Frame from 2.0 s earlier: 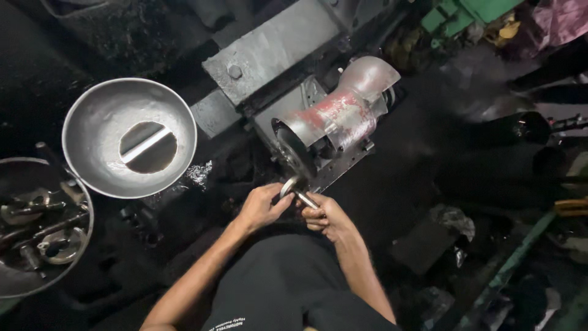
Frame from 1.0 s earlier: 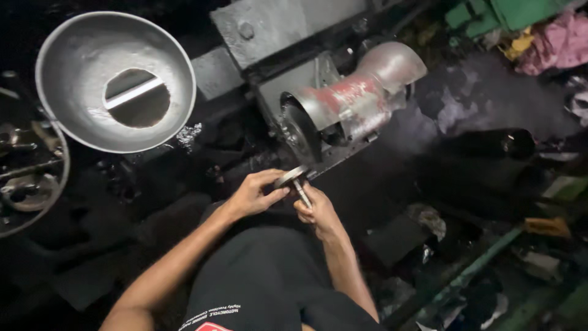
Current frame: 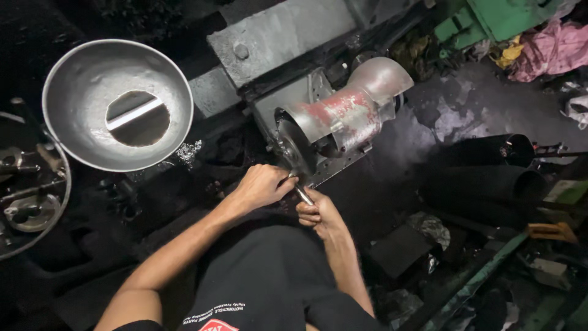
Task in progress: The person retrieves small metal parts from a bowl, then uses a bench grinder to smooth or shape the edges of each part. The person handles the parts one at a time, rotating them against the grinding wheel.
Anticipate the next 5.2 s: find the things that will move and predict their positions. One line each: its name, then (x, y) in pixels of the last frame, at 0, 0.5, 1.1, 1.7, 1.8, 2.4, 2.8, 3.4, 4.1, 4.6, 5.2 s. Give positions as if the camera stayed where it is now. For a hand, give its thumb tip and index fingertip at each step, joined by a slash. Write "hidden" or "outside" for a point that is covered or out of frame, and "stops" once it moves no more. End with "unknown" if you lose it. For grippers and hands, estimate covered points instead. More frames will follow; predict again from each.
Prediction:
steel crankshaft half (disc with shaft): (297, 186) (310, 189) (295, 180) (304, 177) (301, 181) (292, 180) (298, 183) (287, 183) (288, 182) (274, 179) (277, 181)
left hand: (295, 180)/(282, 183) (295, 199)/(298, 184) (289, 185)/(280, 185) (297, 185)/(288, 179) (291, 193)/(287, 182) (286, 183)/(281, 181) (295, 179)/(286, 178) (279, 191)/(279, 178) (287, 183)/(278, 181) (270, 187)/(268, 179) (279, 179)/(267, 180)
right hand: (307, 186)/(305, 199) (309, 195)/(300, 208) (308, 180)/(299, 195) (313, 180)/(303, 196) (309, 184)/(299, 199) (302, 183)/(295, 198) (306, 186)/(301, 196) (301, 186)/(292, 199) (300, 185)/(289, 194) (287, 183)/(279, 197) (289, 186)/(288, 196)

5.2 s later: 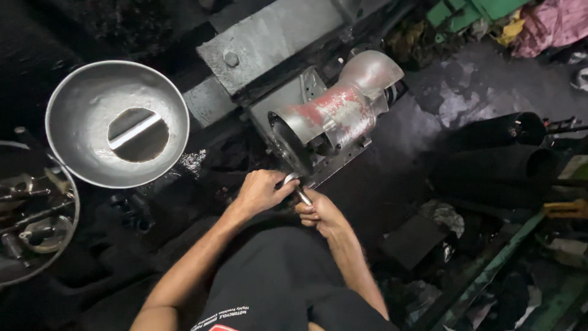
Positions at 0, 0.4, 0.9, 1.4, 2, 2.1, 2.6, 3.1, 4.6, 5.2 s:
left hand: (295, 183)/(283, 184) (302, 188)/(290, 186) (292, 195)/(292, 188) (295, 191)/(291, 189) (289, 197)/(288, 191) (289, 194)/(286, 190) (297, 185)/(290, 181) (290, 193)/(287, 183) (290, 187)/(280, 189) (281, 199)/(279, 182)
right hand: (304, 188)/(304, 198) (310, 190)/(303, 196) (314, 187)/(302, 199) (312, 191)/(303, 200) (306, 189)/(299, 203) (305, 188)/(300, 203) (303, 190)/(297, 197) (304, 185)/(299, 199) (303, 185)/(306, 202) (301, 181)/(292, 198)

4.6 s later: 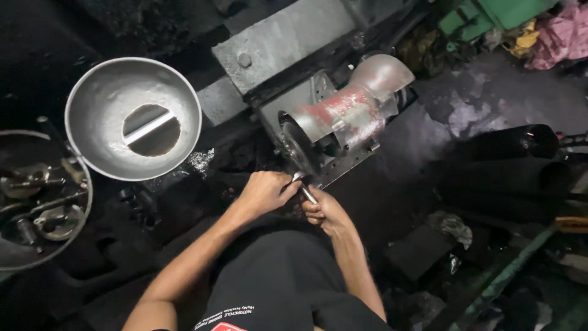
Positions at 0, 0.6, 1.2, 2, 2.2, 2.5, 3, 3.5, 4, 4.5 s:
steel crankshaft half (disc with shaft): (300, 183) (296, 182) (298, 173) (287, 167) (289, 166) (291, 170) (297, 179) (304, 167) (309, 165) (308, 161)
left hand: (297, 185)/(286, 186) (288, 195)/(286, 179) (294, 173)/(283, 172) (279, 177)/(275, 170) (284, 168)/(273, 169) (287, 162)/(277, 163) (287, 172)/(297, 173) (292, 154)/(306, 161) (298, 155)/(308, 161) (299, 153)/(308, 158)
right hand: (309, 183)/(311, 200) (307, 179)/(298, 195) (303, 182)/(301, 185) (301, 169)/(293, 181) (302, 170)/(295, 183) (300, 176)/(289, 188) (309, 184)/(311, 180) (313, 168)/(312, 172) (317, 167)/(316, 165) (318, 165)/(319, 158)

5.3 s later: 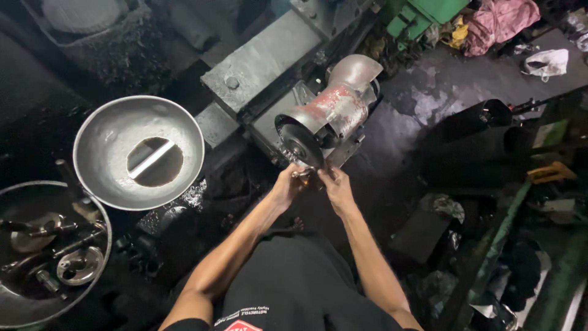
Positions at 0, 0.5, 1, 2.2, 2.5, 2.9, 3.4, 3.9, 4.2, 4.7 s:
steel crankshaft half (disc with shaft): (311, 175) (311, 175) (317, 181) (316, 172) (315, 179) (312, 172) (328, 171) (322, 173) (328, 173) (318, 174)
left hand: (302, 167)/(308, 170) (302, 171)/(307, 172) (307, 180)/(314, 176) (303, 167)/(315, 170) (305, 169)/(315, 171) (312, 178)/(314, 175) (317, 172)/(323, 175) (318, 178)/(317, 177) (322, 174)/(323, 170) (312, 169)/(321, 171)
right hand: (320, 172)/(318, 168) (319, 174)/(317, 168) (327, 183)/(325, 174) (326, 172)/(327, 162) (325, 172)/(323, 166) (325, 178)/(322, 170) (332, 172)/(330, 167) (327, 176)/(326, 171) (331, 173)/(330, 164) (324, 173)/(324, 169)

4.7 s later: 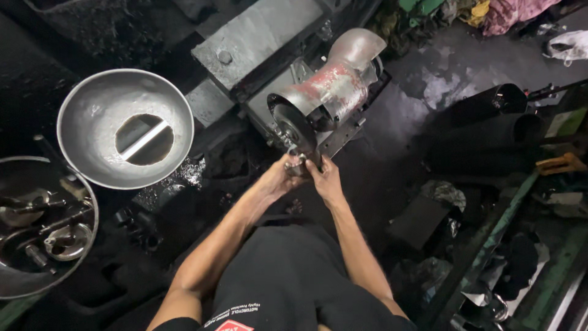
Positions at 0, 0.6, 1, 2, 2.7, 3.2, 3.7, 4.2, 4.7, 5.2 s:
steel crankshaft half (disc with shaft): (301, 163) (302, 162) (302, 162) (301, 158) (297, 166) (301, 166) (318, 158) (323, 158) (320, 159) (315, 153)
left hand: (295, 157)/(305, 159) (295, 151)/(305, 156) (292, 151)/(302, 156) (292, 147)/(304, 155) (290, 155)/(301, 169) (291, 161)/(302, 169) (306, 148)/(316, 160) (310, 149)/(322, 160) (306, 153)/(321, 162) (306, 145)/(319, 156)
right hand: (308, 162)/(309, 158) (309, 161)/(310, 155) (307, 163)/(308, 159) (308, 161)/(308, 157) (302, 169)/(304, 163) (304, 173)/(308, 159) (326, 163)/(327, 145) (330, 162)/(329, 147) (326, 165)/(325, 148) (324, 157)/(324, 141)

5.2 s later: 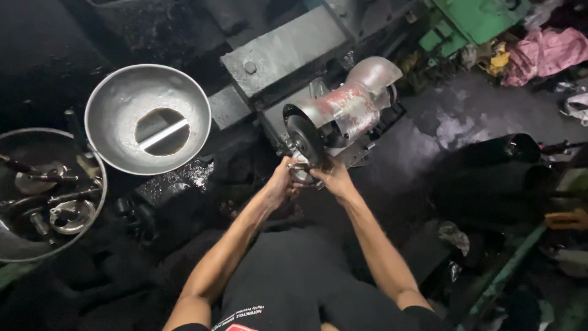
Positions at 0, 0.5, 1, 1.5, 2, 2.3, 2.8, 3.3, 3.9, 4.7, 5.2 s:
steel crankshaft half (disc with shaft): (304, 169) (314, 183) (309, 172) (312, 175) (312, 174) (312, 179) (312, 182) (317, 182) (314, 185) (287, 173) (282, 179)
left hand: (296, 160)/(307, 172) (302, 176)/(314, 179) (298, 161)/(319, 171) (301, 161)/(322, 171) (303, 162)/(321, 174) (303, 169)/(320, 179) (304, 170)/(320, 184) (309, 176)/(322, 187) (304, 179)/(315, 190) (281, 176)/(287, 179) (274, 174)/(286, 178)
right hand: (312, 173)/(314, 158) (319, 185)/(319, 171) (317, 176)/(320, 158) (321, 179)/(321, 160) (322, 183)/(322, 166) (319, 187)/(320, 172) (319, 186)/(321, 172) (323, 192)/(327, 171) (321, 194)/(323, 174) (302, 180)/(308, 168) (288, 190)/(291, 174)

